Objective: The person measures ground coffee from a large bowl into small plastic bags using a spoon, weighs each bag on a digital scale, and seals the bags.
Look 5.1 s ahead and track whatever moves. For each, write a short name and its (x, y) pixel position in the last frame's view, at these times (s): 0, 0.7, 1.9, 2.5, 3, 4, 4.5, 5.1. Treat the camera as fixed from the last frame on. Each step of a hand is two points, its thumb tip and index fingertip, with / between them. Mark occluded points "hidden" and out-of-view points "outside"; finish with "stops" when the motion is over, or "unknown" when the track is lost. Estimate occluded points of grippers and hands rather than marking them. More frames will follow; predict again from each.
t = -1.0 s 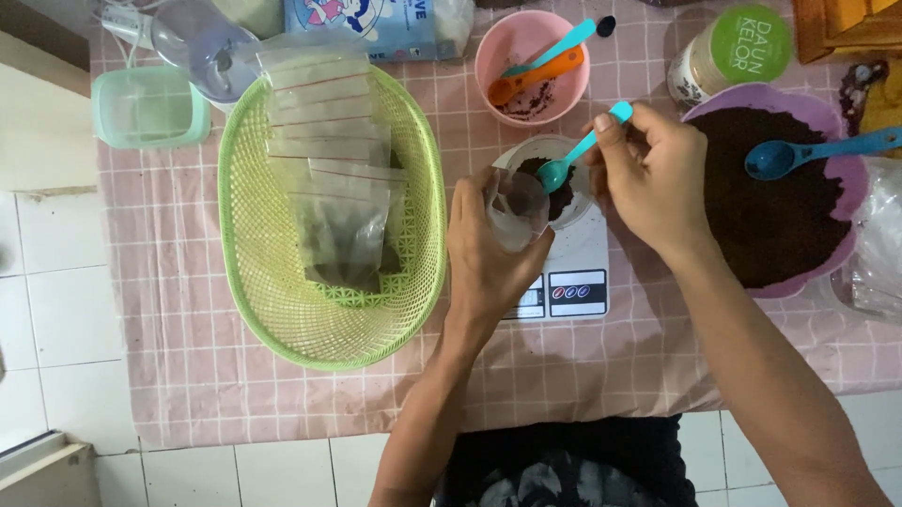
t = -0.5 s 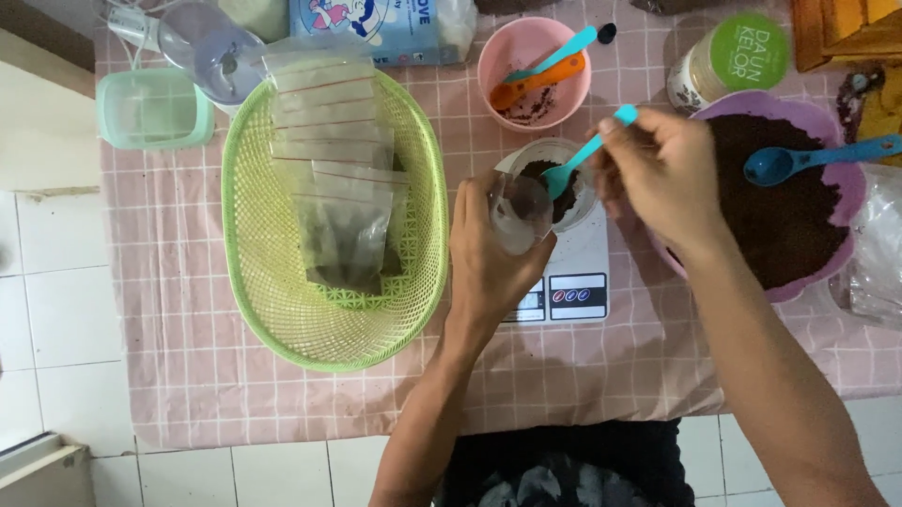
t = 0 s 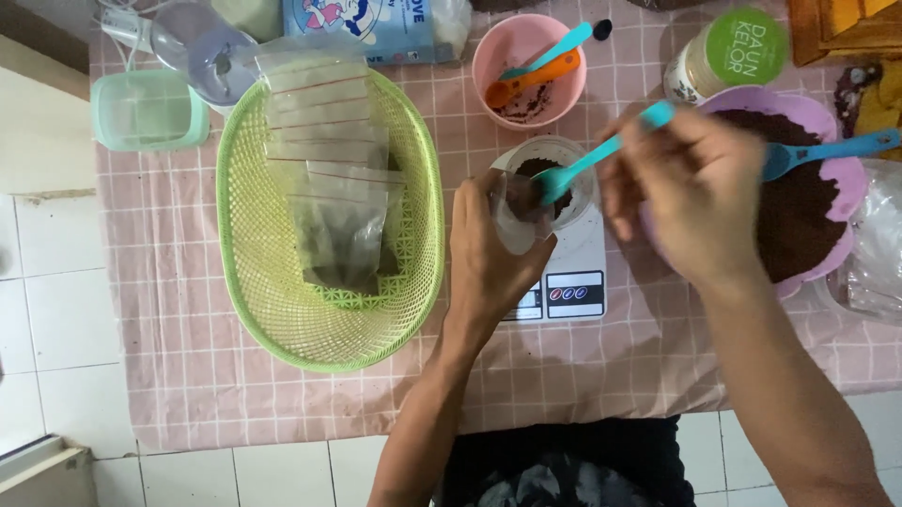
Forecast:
teal plastic spoon: (595, 155) (595, 156) (586, 167) (589, 198) (609, 203) (622, 192) (573, 218) (594, 215)
left hand: (541, 226)/(513, 185) (539, 220)/(495, 175) (542, 219)/(510, 180) (531, 218)/(497, 165) (536, 218)/(499, 162) (530, 226)/(501, 169) (529, 216)/(496, 161) (540, 217)/(504, 165)
right hand: (617, 136)/(605, 157) (606, 133)/(614, 164) (617, 163)/(604, 162) (608, 208)/(600, 199) (631, 207)/(620, 198) (644, 207)/(633, 198) (590, 232)/(580, 213) (617, 225)/(603, 209)

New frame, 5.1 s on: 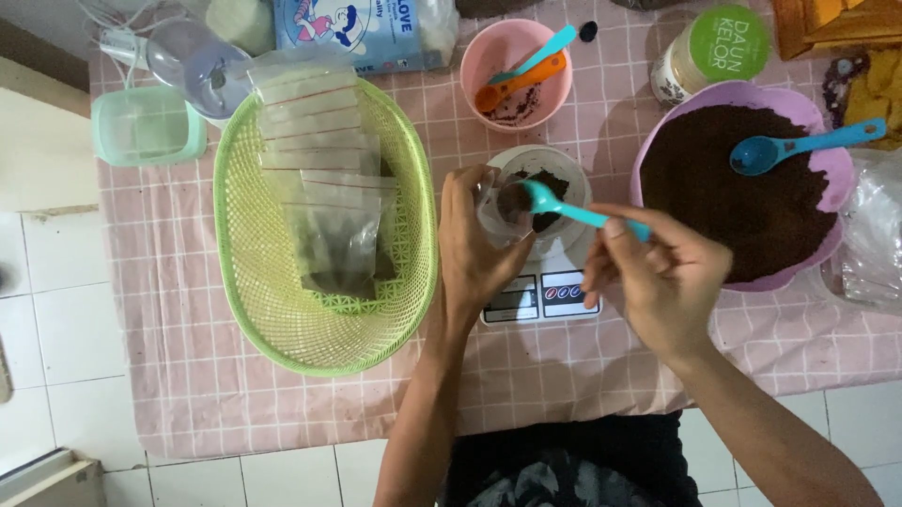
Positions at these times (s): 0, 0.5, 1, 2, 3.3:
teal plastic spoon: (581, 214) (600, 196) (553, 225) (574, 232) (604, 209)
right hand: (603, 223)/(589, 208) (630, 212)/(611, 199) (579, 246)/(570, 231) (593, 247)/(581, 228) (634, 221)/(613, 209)

